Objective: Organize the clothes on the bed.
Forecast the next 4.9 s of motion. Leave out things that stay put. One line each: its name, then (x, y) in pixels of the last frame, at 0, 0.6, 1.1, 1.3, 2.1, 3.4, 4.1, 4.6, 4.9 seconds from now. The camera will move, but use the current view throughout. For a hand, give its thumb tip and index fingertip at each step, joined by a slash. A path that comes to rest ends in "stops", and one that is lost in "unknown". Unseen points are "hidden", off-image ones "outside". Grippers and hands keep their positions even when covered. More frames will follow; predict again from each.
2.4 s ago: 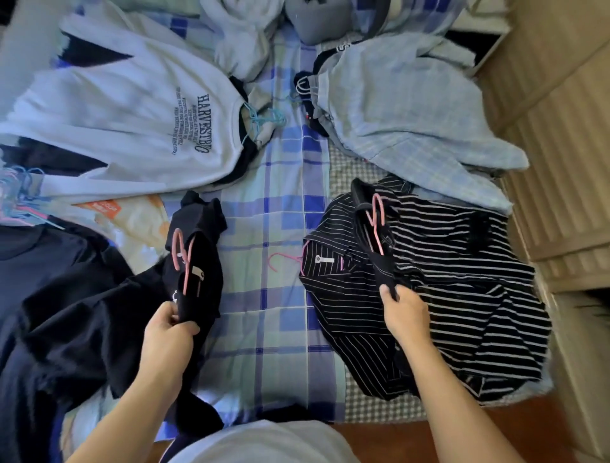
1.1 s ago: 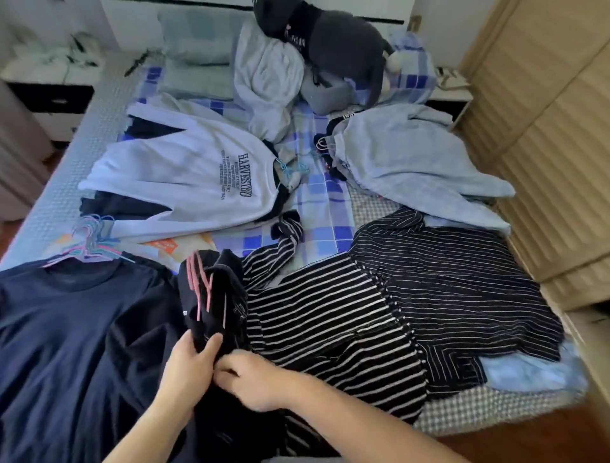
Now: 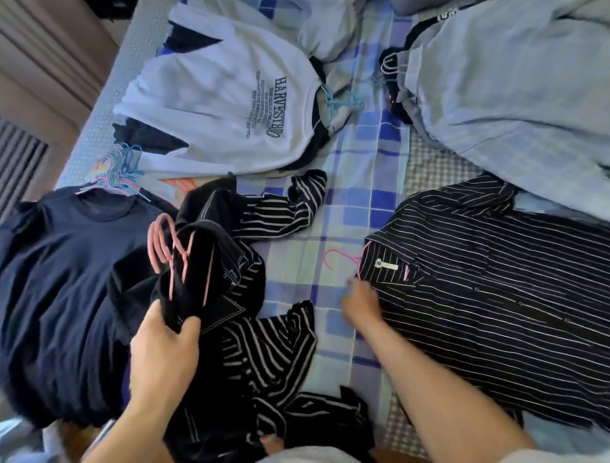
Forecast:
black T-shirt with white script: (157, 296) (221, 260) (220, 257) (207, 250) (172, 299) (253, 272) (264, 244) (230, 292) (226, 283)
striped jacket with black shoulders: (262, 348) (282, 364) (283, 375) (267, 386) hidden (358, 413) (346, 415) (357, 404) (357, 404)
black pinstriped shirt: (486, 291) (553, 336) outside outside (343, 356) (356, 304) (317, 301) (305, 300) (299, 299)
left hand: (189, 317)/(185, 317) (258, 314)/(255, 312) (282, 293)/(275, 294) (256, 290)/(257, 290) (222, 341)/(222, 314) (272, 346)/(261, 325) (281, 332)/(269, 314) (256, 336)/(241, 321) (261, 329)/(244, 316)
right hand: (347, 297)/(347, 286) (606, 340)/(597, 338) unknown

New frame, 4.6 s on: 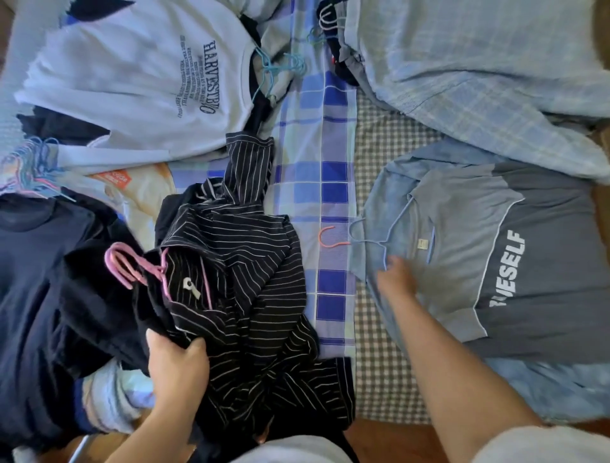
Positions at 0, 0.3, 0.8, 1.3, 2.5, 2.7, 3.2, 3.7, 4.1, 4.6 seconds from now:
black T-shirt with white script: (157, 296) (151, 286) hidden hidden outside outside (67, 195) (93, 199) (89, 204) (40, 272)
striped jacket with black shoulders: (310, 391) (310, 392) hidden hidden (134, 200) (143, 173) (176, 168) (201, 169) (152, 291) (107, 400)
black pinstriped shirt: (248, 291) (240, 291) hidden hidden (57, 228) (62, 198) (138, 220) (162, 223) (171, 231) (111, 224)
two-tone grey sweatshirt: (505, 267) (513, 268) hidden hidden (4, 81) outside (58, 27) (133, 72) (145, 81) (145, 81)
right hand: (381, 276)/(383, 268) (399, 281)/(394, 280) unknown

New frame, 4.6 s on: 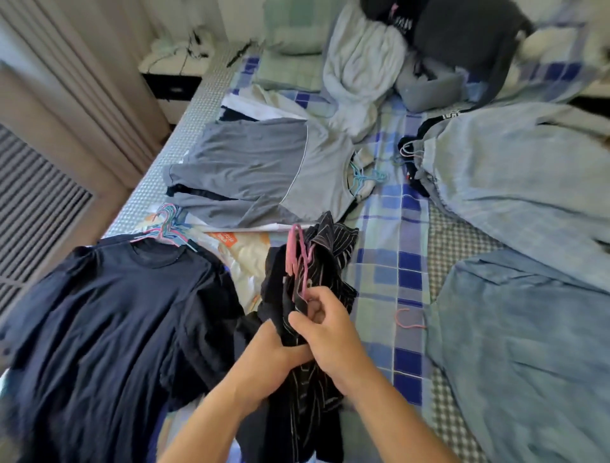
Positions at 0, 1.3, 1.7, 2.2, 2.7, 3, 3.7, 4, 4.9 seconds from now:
black T-shirt with white script: (272, 301) (219, 418) (259, 433) (278, 417) (284, 401) (287, 404) (188, 282) (451, 263) outside
striped jacket with black shoulders: (310, 406) outside (352, 429) (371, 391) (378, 367) (377, 433) outside outside outside
black pinstriped shirt: (324, 277) outside outside outside outside outside (243, 416) (363, 448) outside
left hand: (318, 347)/(321, 309) (247, 461)/(256, 458) outside outside outside outside (132, 331)/(148, 295) (397, 385)/(398, 339) outside
right hand: (289, 314)/(292, 301) outside/(364, 443) outside (386, 412)/(374, 405) (355, 411)/(355, 412) (404, 369)/(400, 357) unknown

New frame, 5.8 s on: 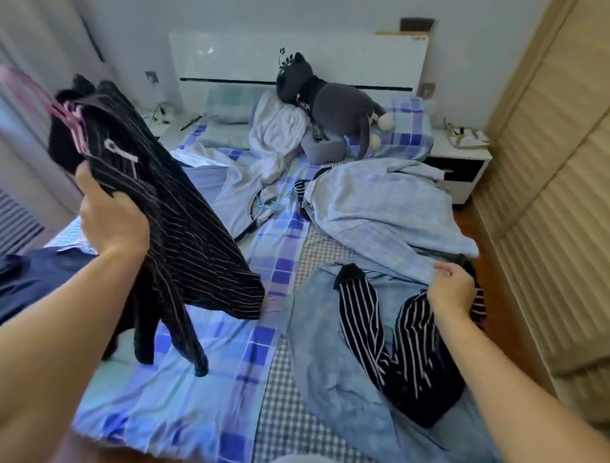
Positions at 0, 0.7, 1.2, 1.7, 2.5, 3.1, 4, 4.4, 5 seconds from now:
black T-shirt with white script: (129, 305) (186, 332) (203, 230) (258, 217) (132, 320) (114, 208) (205, 228) (205, 251) (163, 221)
striped jacket with black shoulders: (419, 353) (425, 282) (439, 210) outside (361, 293) (322, 306) (449, 336) (502, 341) (333, 297)
black pinstriped shirt: (176, 229) (212, 302) (221, 194) (278, 193) (187, 256) (161, 259) (234, 274) (243, 265) (196, 258)
left hand: (108, 199)/(81, 165) (190, 290)/(189, 268) (205, 155)/(193, 140) (262, 158)/(260, 154) (129, 212)/(124, 193) (123, 232)/(122, 214) (248, 225)/(246, 206) (239, 228)/(235, 211) (173, 245)/(171, 228)
right hand: (441, 271)/(429, 268) (412, 119)/(399, 107) outside outside (295, 242)/(299, 248) (257, 299)/(258, 294) (505, 210)/(509, 222) (451, 220)/(453, 226) (260, 284)/(262, 280)

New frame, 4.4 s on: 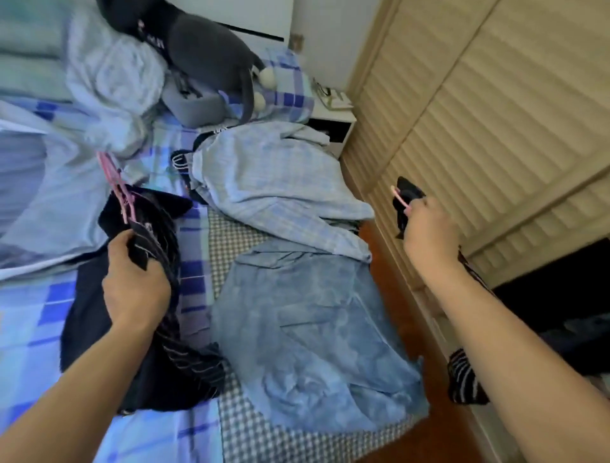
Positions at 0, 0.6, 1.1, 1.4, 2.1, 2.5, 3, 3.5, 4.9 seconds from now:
black T-shirt with white script: (100, 315) outside outside (69, 304) outside outside (116, 312) (459, 205) (519, 269)
striped jacket with black shoulders: (462, 315) (297, 309) (300, 315) (388, 316) (306, 299) (296, 304) (325, 313) stops
black pinstriped shirt: (176, 315) (86, 328) (89, 327) (157, 322) (90, 332) (91, 351) (217, 299) hidden (416, 232)
left hand: (153, 262)/(135, 234) (14, 319)/outside (20, 325)/outside (130, 255)/(114, 227) (23, 332)/outside (34, 354)/(16, 327) (204, 310)/(176, 257) outside (450, 149)/(465, 149)
right hand: (415, 213)/(414, 218) (185, 316)/(185, 308) (207, 315)/(208, 317) (394, 207)/(390, 202) (205, 329)/(205, 327) (204, 342)/(202, 328) (164, 252)/(167, 260) outside (473, 258)/(476, 240)

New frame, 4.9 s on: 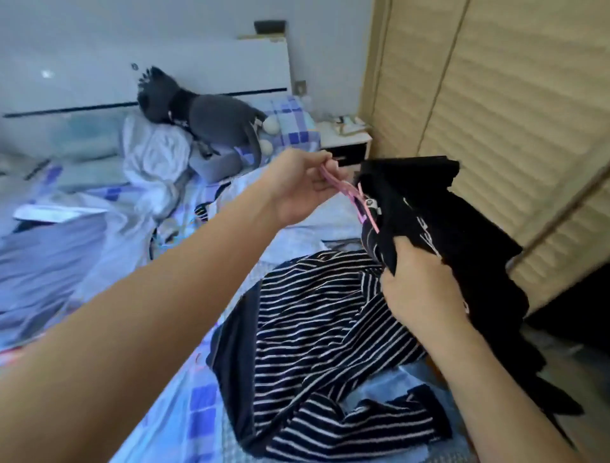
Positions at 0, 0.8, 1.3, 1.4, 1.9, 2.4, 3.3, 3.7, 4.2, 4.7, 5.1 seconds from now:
black T-shirt with white script: (467, 267) (283, 346) (216, 365) (216, 365) hidden hidden hidden hidden hidden hidden hidden
black pinstriped shirt: (374, 243) (257, 251) hidden hidden hidden hidden hidden hidden hidden hidden hidden
left hand: (327, 160)/(334, 158) outside outside outside outside outside outside outside outside outside outside
right hand: (388, 263)/(395, 243) (197, 413)/(206, 394) outside outside outside outside outside outside outside outside outside

